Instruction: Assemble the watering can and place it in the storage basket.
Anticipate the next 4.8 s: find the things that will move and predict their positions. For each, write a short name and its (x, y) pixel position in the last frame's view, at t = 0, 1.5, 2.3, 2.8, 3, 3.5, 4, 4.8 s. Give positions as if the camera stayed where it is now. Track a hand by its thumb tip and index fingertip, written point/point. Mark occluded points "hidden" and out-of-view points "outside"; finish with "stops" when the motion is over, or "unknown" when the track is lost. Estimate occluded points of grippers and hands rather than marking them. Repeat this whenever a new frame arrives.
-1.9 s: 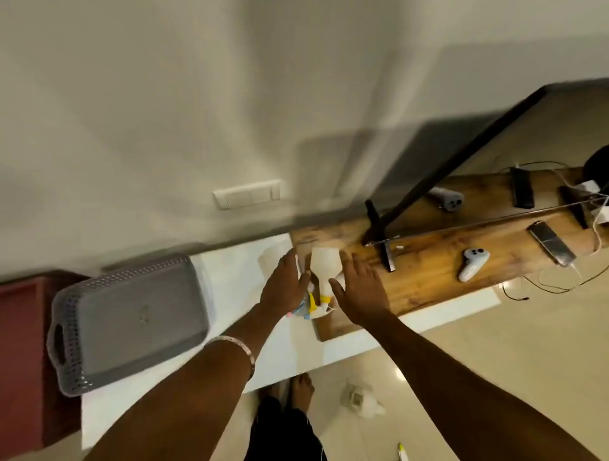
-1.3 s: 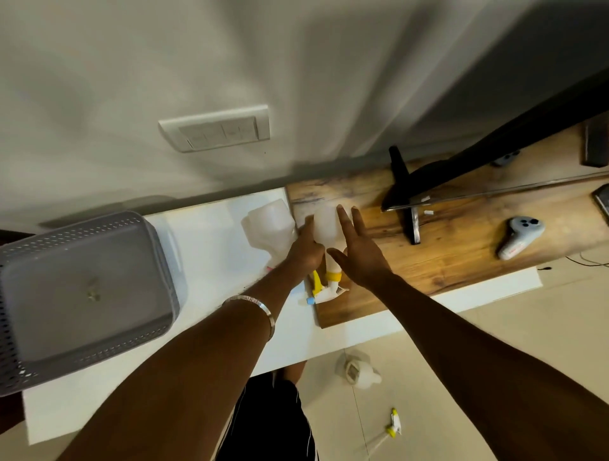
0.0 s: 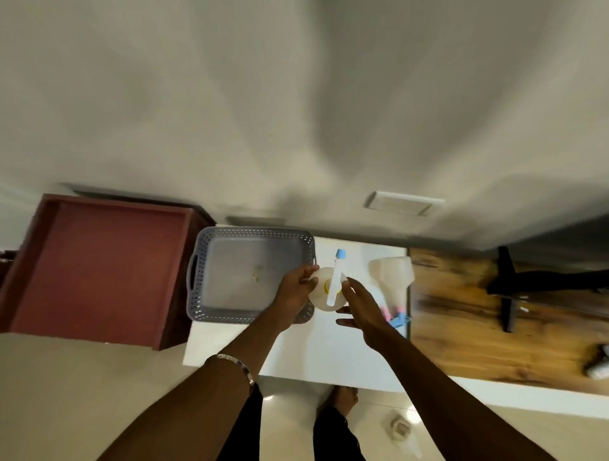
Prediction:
spray bottle with white and yellow head and blue tip: (328, 289) (213, 296) stops
left hand: (316, 281)/(319, 271) (204, 291)/(201, 285) (179, 276)/(185, 280) (208, 224)/(212, 234) (257, 230)/(253, 244) (365, 269)/(363, 269) (382, 274)/(375, 271) (371, 277)/(371, 268)
right hand: (344, 281)/(340, 279) (224, 295)/(233, 286) (227, 288)/(240, 278) (269, 272)/(284, 258) (315, 278)/(332, 262) (407, 291)/(414, 267) (399, 289)/(394, 254) (398, 274)/(391, 269)

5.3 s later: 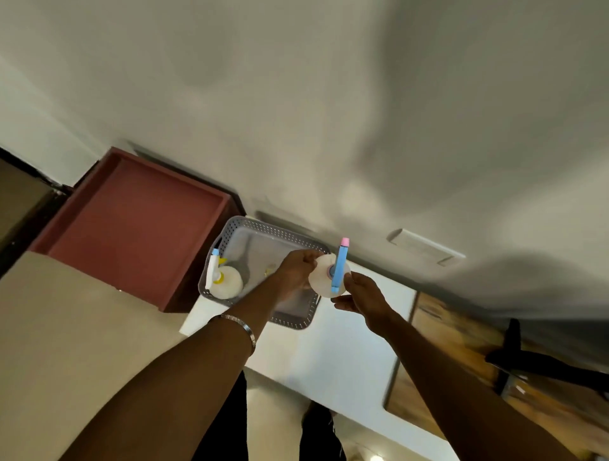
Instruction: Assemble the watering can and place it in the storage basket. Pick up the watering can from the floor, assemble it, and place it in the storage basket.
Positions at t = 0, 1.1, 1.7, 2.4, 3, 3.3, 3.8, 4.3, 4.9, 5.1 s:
spray bottle with blue head and pink trigger: (329, 275) (241, 242) stops
left hand: (316, 263)/(325, 258) (227, 230)/(234, 229) (228, 231)/(232, 233) (208, 229)/(213, 229) (140, 309)/(142, 288) (77, 413)/(79, 391) outside outside outside outside
right hand: (344, 273)/(335, 277) (247, 239)/(253, 244) (240, 246)/(253, 245) (239, 242)/(255, 229) (210, 285)/(210, 261) (157, 359)/(152, 319) outside outside outside outside

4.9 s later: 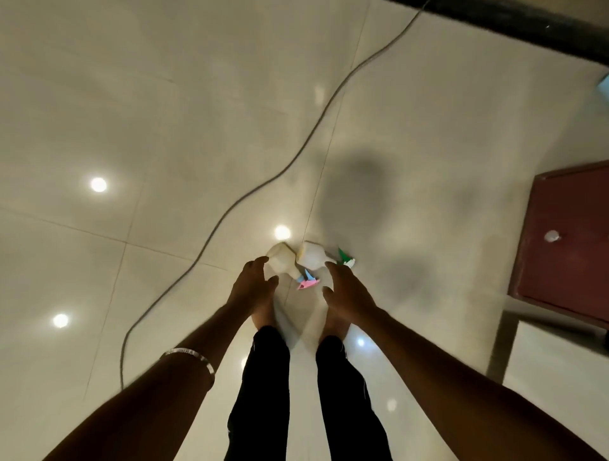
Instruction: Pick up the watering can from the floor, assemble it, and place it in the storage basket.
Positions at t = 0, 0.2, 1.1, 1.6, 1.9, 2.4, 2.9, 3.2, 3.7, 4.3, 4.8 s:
spray bottle with pink head and blue trigger: (285, 263) (285, 263) (286, 262) (273, 277) (282, 274) (310, 261) (386, 265) (466, 311) outside outside outside
left hand: (277, 277)/(266, 258) (274, 271)/(264, 253) (286, 271)/(281, 243) (269, 282)/(265, 260) (274, 279)/(274, 263) (297, 260)/(300, 255) (376, 253)/(376, 244) (455, 293)/(451, 280) outside outside outside
right hand: (324, 288)/(328, 262) (297, 284)/(301, 262) (296, 279)/(298, 263) (308, 267)/(305, 264) (312, 273)/(311, 269) (319, 261)/(316, 258) (406, 278)/(408, 258) (501, 331)/(490, 311) outside outside outside

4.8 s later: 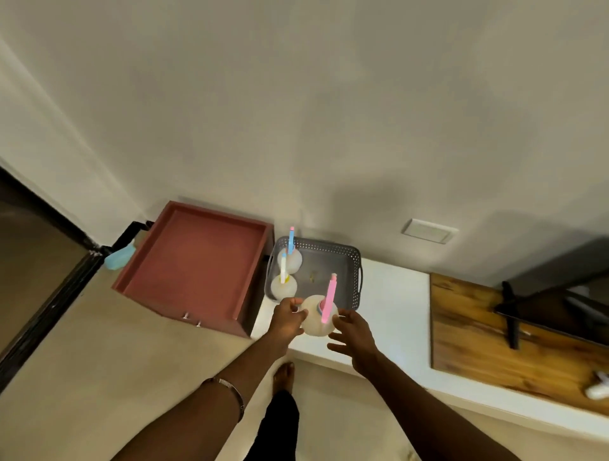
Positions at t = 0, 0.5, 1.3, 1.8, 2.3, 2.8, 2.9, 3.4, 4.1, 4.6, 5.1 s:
spray bottle with pink head and blue trigger: (319, 314) (317, 282) (314, 287) stops
left hand: (304, 313)/(303, 304) (312, 277)/(307, 271) (308, 285)/(303, 280) (309, 286)/(301, 283) (311, 285)/(302, 286) (308, 289)/(302, 286) (308, 289)/(304, 286) (294, 299)/(283, 296) (231, 442)/(212, 441) outside outside
right hand: (334, 318)/(333, 317) (324, 281)/(325, 282) (320, 285)/(318, 286) (320, 288)/(316, 288) (320, 291)/(317, 292) (319, 290)/(321, 290) (317, 289)/(318, 289) (305, 304)/(312, 294) (264, 413)/(270, 385) outside outside

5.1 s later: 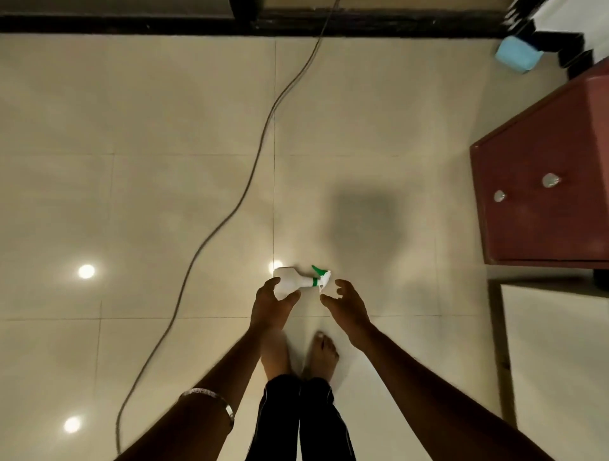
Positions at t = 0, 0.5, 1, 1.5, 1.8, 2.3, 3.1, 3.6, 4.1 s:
spray bottle with white and green head: (293, 281) (293, 281) (292, 275) (305, 273) (316, 267) (389, 281) outside outside outside
left hand: (298, 291)/(279, 277) (295, 282)/(275, 271) (296, 273)/(276, 264) (292, 266)/(288, 267) (305, 254)/(301, 257) (379, 261)/(382, 272) outside outside outside
right hand: (322, 297)/(334, 282) (301, 293)/(310, 294) (298, 278)/(299, 282) (314, 284)/(309, 283) (328, 272)/(326, 269) (419, 290)/(411, 278) outside outside outside

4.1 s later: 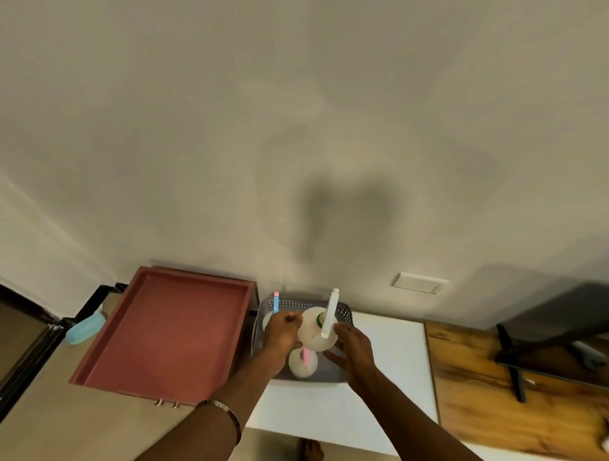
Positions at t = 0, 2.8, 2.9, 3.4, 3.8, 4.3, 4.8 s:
spray bottle with white and green head: (318, 328) (306, 319) stops
left hand: (299, 317)/(302, 315) (298, 310)/(298, 312) (297, 305)/(297, 307) (306, 299)/(295, 292) (312, 336)/(305, 325) outside/(335, 456) outside
right hand: (334, 328)/(331, 327) (313, 317)/(314, 314) (314, 317)/(314, 313) (324, 306)/(328, 300) (340, 363)/(348, 349) outside outside

